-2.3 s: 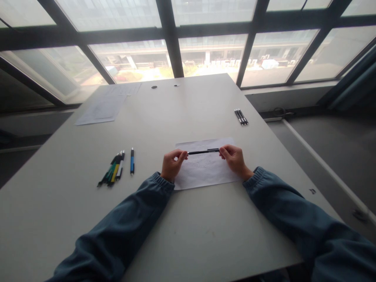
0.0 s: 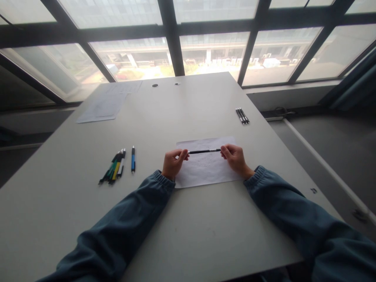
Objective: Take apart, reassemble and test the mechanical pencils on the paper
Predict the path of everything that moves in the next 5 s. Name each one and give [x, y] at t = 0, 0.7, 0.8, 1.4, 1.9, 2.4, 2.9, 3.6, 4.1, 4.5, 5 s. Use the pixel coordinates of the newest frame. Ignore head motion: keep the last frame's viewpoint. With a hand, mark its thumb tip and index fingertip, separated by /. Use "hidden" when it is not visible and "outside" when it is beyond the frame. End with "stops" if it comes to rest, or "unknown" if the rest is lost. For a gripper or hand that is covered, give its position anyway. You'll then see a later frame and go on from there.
left hand: [188, 150]/[188, 158] [187, 150]/[188, 159] [188, 150]/[188, 159] [188, 150]/[188, 160] [187, 150]/[188, 160] [187, 150]/[187, 161] [187, 150]/[187, 162] [187, 151]/[188, 160] [190, 152]/[190, 153] [190, 153]/[190, 151] [191, 154]/[191, 154]
right hand: [221, 147]/[222, 155] [222, 146]/[222, 156] [222, 146]/[223, 157] [222, 146]/[223, 158] [222, 146]/[224, 158] [222, 146]/[225, 159] [222, 147]/[225, 160] [222, 146]/[223, 158] [220, 145]/[219, 152] [216, 150]/[215, 150] [215, 151]/[216, 154]

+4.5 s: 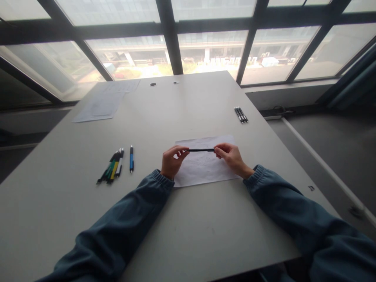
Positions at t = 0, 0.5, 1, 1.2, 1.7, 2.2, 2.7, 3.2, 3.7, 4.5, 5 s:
black pen barrel: [204, 150] [205, 151] [204, 153] [205, 151] [205, 152] [204, 153] [206, 151] [206, 153] [206, 152] [227, 139] [211, 146]
thin pen refill: hidden hidden hidden hidden hidden hidden hidden hidden hidden [194, 148] [202, 161]
left hand: [189, 152]/[189, 150] [190, 153]/[190, 153] [187, 153]/[189, 159] [192, 155]/[190, 148] [190, 154]/[189, 157] [188, 154]/[187, 164] [192, 155]/[190, 149] [189, 154]/[192, 151] [191, 154]/[193, 152] [188, 151]/[188, 150] [197, 161]/[198, 161]
right hand: [215, 149]/[214, 149] [214, 150]/[215, 153] [214, 150]/[215, 153] [216, 149]/[216, 152] [216, 149]/[216, 152] [214, 152]/[214, 151] [216, 149]/[215, 149] [215, 150]/[215, 150] [216, 150]/[216, 149] [238, 137]/[237, 138] [218, 146]/[218, 146]

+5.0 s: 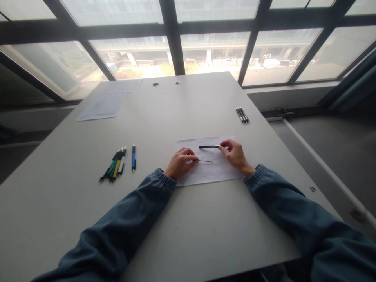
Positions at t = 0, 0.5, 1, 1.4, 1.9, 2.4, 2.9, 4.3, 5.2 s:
thin pen refill: [204, 161] [205, 162] [204, 159] [207, 157] [211, 155] stops
small metal spring: hidden hidden hidden hidden [197, 159] [196, 152] [196, 147] [196, 148] [196, 152]
left hand: [198, 160]/[200, 161] [198, 162]/[200, 162] [198, 160]/[198, 160] [197, 158]/[198, 158] [196, 159]/[196, 155] [191, 152]/[192, 152] [189, 154]/[194, 149] [188, 148]/[191, 147] [195, 154]/[196, 153]
right hand: [220, 146]/[220, 146] [221, 149]/[221, 149] [211, 161]/[210, 160] [216, 157]/[215, 159] [219, 156]/[218, 158] [219, 152]/[220, 155] [220, 151]/[220, 155] [227, 146]/[223, 146] [218, 156]/[217, 157]

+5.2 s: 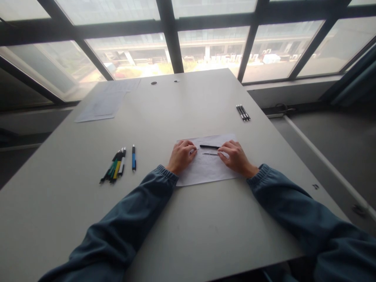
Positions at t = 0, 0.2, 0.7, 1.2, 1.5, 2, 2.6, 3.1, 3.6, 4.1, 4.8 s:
silver pen tip cone: [191, 153] [191, 153] [191, 153] [191, 153] [191, 153] [191, 153] [191, 153] [191, 153] [192, 150] [194, 147] [200, 150]
left hand: [196, 151]/[197, 150] [197, 151]/[198, 152] [198, 150]/[199, 151] [199, 152]/[200, 152] [200, 152]/[200, 153] [201, 155]/[202, 156] [205, 158]/[205, 153] [191, 145]/[188, 152] [195, 151]/[187, 157] [196, 148]/[194, 150] [202, 154]/[202, 151]

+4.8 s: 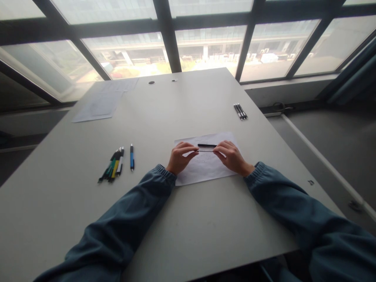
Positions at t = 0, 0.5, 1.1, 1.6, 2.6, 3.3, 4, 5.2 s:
black pen barrel: [211, 146] [211, 146] [211, 146] [212, 146] [221, 137] [213, 145] [211, 146] [209, 148]
thin pen refill: [206, 151] [206, 153] [206, 153] [204, 150] [195, 139] [198, 149] hidden hidden
left hand: [199, 153]/[200, 150] [200, 154]/[202, 152] [198, 154]/[199, 155] [196, 152]/[197, 153] [186, 145]/[187, 145] [194, 150]/[195, 150] [197, 151]/[196, 147] [197, 151]/[195, 150]
right hand: [215, 152]/[213, 154] [214, 153]/[213, 155] [220, 147]/[215, 145] [217, 149]/[214, 144] [225, 141]/[225, 140] [221, 144]/[219, 145] [219, 147]/[217, 147] [216, 150]/[215, 150]

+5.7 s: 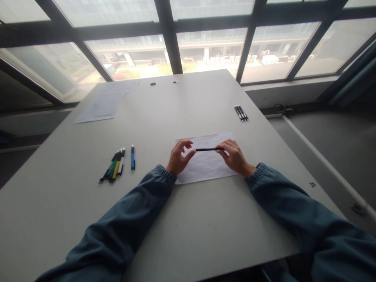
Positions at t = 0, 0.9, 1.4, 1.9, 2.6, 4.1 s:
left hand: [196, 151]/[193, 145] [195, 149]/[193, 155] [197, 152]/[196, 148] [191, 146]/[190, 156] [196, 150]/[193, 154] [196, 150]/[194, 153]

